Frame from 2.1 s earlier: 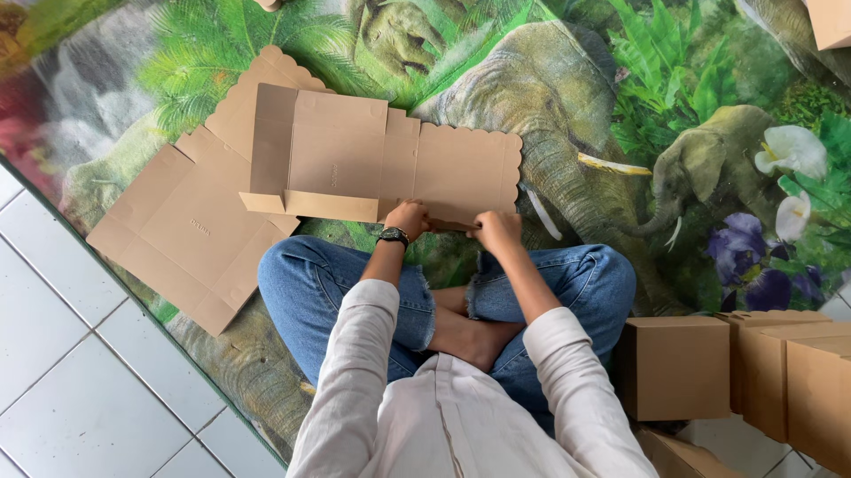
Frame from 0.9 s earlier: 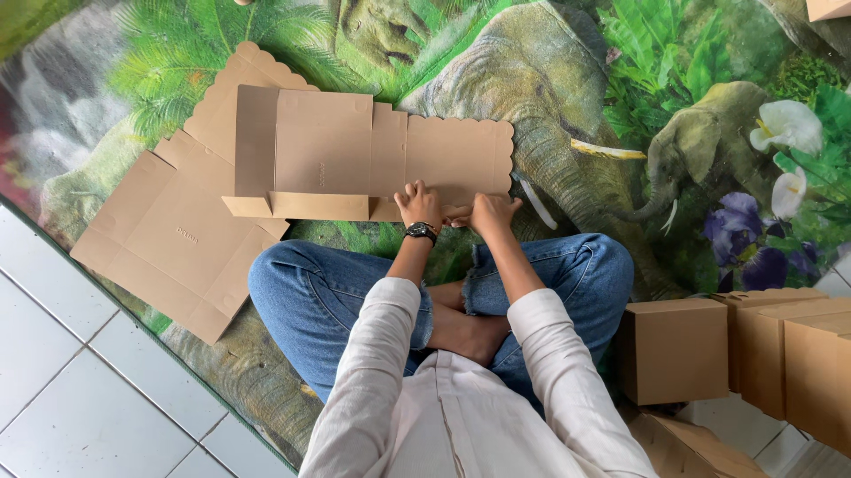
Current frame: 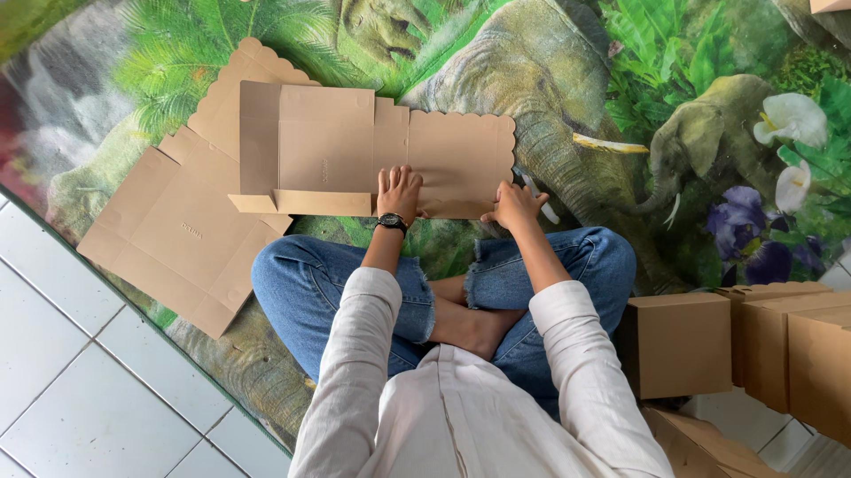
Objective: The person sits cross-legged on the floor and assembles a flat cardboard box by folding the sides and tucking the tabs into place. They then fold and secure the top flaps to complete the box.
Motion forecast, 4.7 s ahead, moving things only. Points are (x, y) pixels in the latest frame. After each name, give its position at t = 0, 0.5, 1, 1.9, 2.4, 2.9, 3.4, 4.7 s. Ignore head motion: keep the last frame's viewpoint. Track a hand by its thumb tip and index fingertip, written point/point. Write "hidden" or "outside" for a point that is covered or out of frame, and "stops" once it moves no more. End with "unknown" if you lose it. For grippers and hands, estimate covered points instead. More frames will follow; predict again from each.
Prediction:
left hand: (424, 219)/(417, 186) (414, 220)/(413, 177) (461, 221)/(457, 181) (493, 234)/(502, 209) (493, 236)/(504, 212) (493, 236)/(506, 212) (491, 236)/(505, 210) (459, 234)/(428, 218)
right hand: (488, 216)/(500, 202) (503, 219)/(519, 195) (496, 217)/(510, 197) (506, 209)/(509, 202) (509, 218)/(514, 205) (508, 204)/(510, 202) (508, 217)/(512, 201) (490, 221)/(509, 196)

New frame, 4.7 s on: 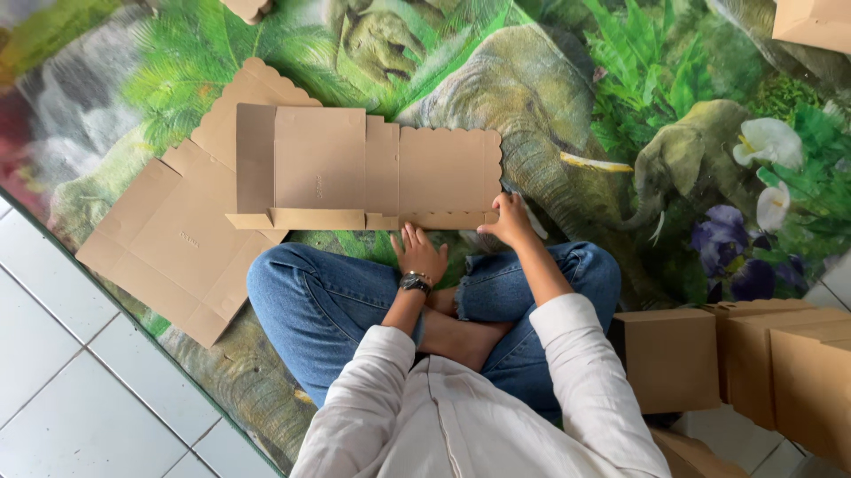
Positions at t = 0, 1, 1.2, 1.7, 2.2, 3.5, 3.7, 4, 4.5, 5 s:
brown cardboard box blank with scalloped lid: (370, 169) (444, 150) (443, 140) (449, 142) (448, 134) (454, 114) stops
left hand: (448, 244)/(418, 229) (418, 230)/(413, 201) (407, 203)/(406, 182) (386, 193)/(389, 173) (387, 202)/(387, 184) (421, 228)/(421, 228) (414, 226)/(410, 221) (411, 222)/(412, 222) (417, 226)/(414, 229) (423, 226)/(405, 203)
right hand: (478, 232)/(496, 208) (503, 203)/(497, 192) (501, 204)/(487, 191) (503, 215)/(488, 189) (451, 270)/(439, 239) (467, 233)/(467, 236) (464, 236)/(467, 242) (462, 235)/(464, 238) (447, 229)/(451, 231) (458, 219)/(466, 218)

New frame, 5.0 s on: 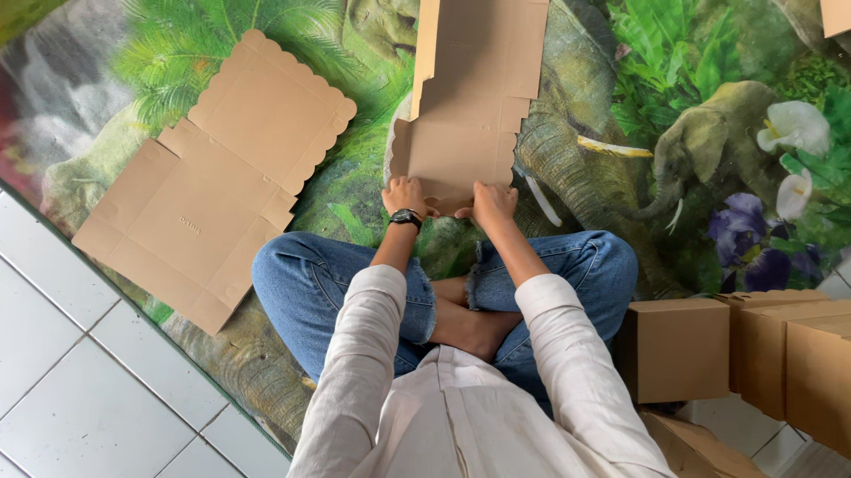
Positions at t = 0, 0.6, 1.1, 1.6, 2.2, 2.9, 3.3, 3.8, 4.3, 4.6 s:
brown cardboard box blank with scalloped lid: (469, 93) (470, 91) (456, 103) (523, 161) (517, 171) stops
left hand: (432, 211)/(413, 187) (392, 204)/(382, 182) (441, 219)/(405, 211) (425, 199)/(420, 172) (410, 215)/(416, 202) (431, 206)/(430, 204) (426, 206)/(404, 189) (397, 198)/(376, 177) (426, 207)/(384, 177) (397, 210)/(374, 177)
right hand: (469, 205)/(479, 204) (497, 219)/(503, 200) (455, 248)/(461, 242) (480, 208)/(480, 204) (461, 217)/(462, 214) (452, 203)/(459, 206) (453, 204)/(472, 195) (484, 205)/(500, 186) (446, 204)/(467, 178) (439, 206)/(460, 183)

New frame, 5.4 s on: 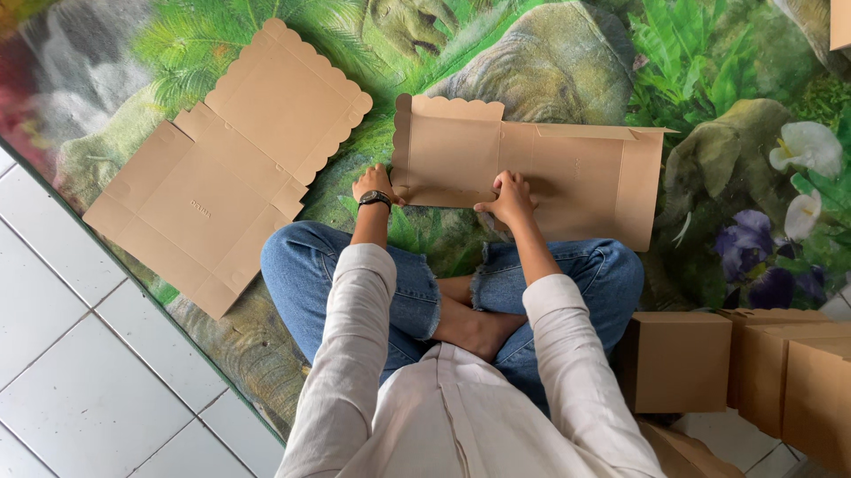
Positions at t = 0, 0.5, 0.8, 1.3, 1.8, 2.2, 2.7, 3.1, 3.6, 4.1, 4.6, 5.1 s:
brown cardboard box blank with scalloped lid: (527, 175) (525, 173) (526, 171) (479, 169) (460, 171) (460, 170) (460, 170) (464, 171) (429, 145) stops
left hand: (400, 204)/(381, 175) (419, 182)/(416, 158) (480, 206)/(474, 197) (433, 189)/(427, 182) (447, 213)/(429, 199) (450, 210)/(434, 204) (441, 209)/(434, 191) (468, 214)/(483, 193) (436, 204)/(436, 205) (447, 195)/(430, 193) (461, 203)/(427, 190) (473, 203)/(429, 186)
right hand: (476, 211)/(497, 188) (509, 243)/(518, 216) (511, 241)/(516, 214) (474, 220)/(474, 217) (457, 202)/(474, 185) (458, 208)/(474, 180) (475, 211)/(487, 199) (483, 251)/(488, 211) (492, 217)/(489, 212) (490, 203)/(507, 191) (493, 194)/(523, 171) (478, 202)/(523, 163)

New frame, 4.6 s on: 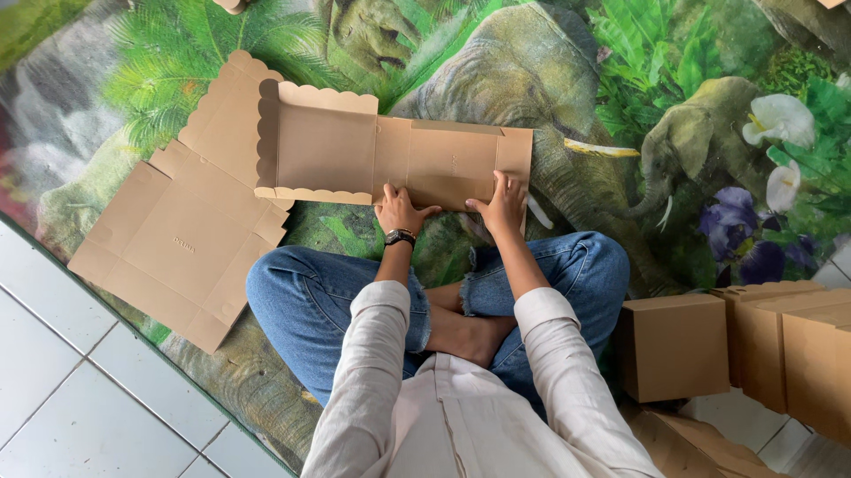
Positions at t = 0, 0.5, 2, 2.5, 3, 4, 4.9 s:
brown cardboard box blank with scalloped lid: (398, 158) (397, 160) (385, 149) (384, 148) (383, 146) (389, 146) (416, 138)
left hand: (441, 211)/(406, 201) (452, 209)/(407, 197) (468, 232)/(476, 203) (479, 213)/(478, 209) (491, 209)/(470, 204) (450, 205)/(429, 198) (443, 212)/(409, 183)
right hand: (470, 198)/(498, 173) (456, 208)/(496, 165) (503, 195)/(519, 164) (504, 229)/(500, 206) (502, 208)/(513, 214) (502, 216)/(519, 179) (512, 189)/(504, 180)

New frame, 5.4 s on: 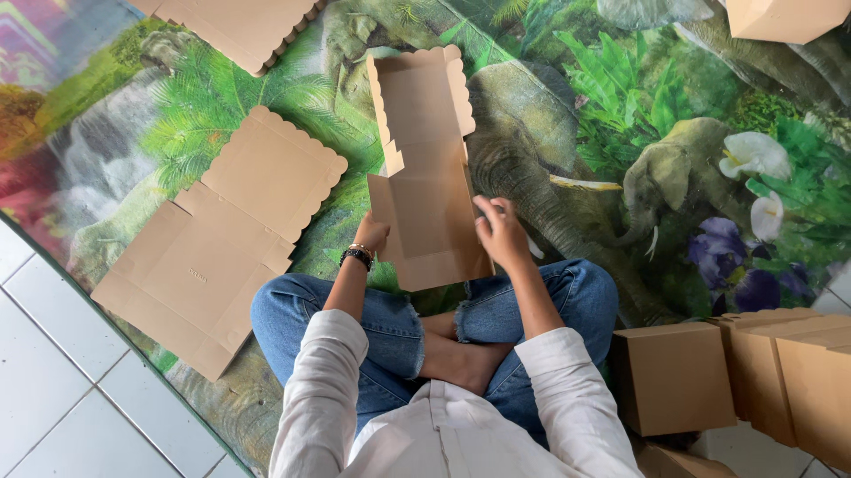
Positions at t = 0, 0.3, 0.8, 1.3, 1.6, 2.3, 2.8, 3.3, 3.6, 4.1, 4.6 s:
brown cardboard box blank with scalloped lid: (427, 169) (433, 172) (430, 171) (429, 170) (431, 167) (430, 156) (430, 156) (430, 157) (430, 159) (435, 159) (449, 177)
left hand: (389, 233)/(388, 216) (373, 238)/(379, 211) (411, 257)/(409, 254) (422, 274)/(431, 252) (420, 266)/(423, 251) (406, 239)/(387, 224) (388, 249)/(397, 248) (401, 244)/(368, 258) (407, 258)/(383, 259) (399, 250)/(385, 247) (409, 264)/(400, 260)
right hand: (481, 222)/(474, 199) (499, 228)/(490, 213) (488, 280)/(484, 228) (485, 282)/(477, 231) (480, 265)/(475, 231) (476, 225)/(502, 195) (494, 232)/(492, 230) (485, 239)/(497, 243) (488, 251)/(509, 227) (491, 248)/(501, 229) (425, 259)/(410, 247)

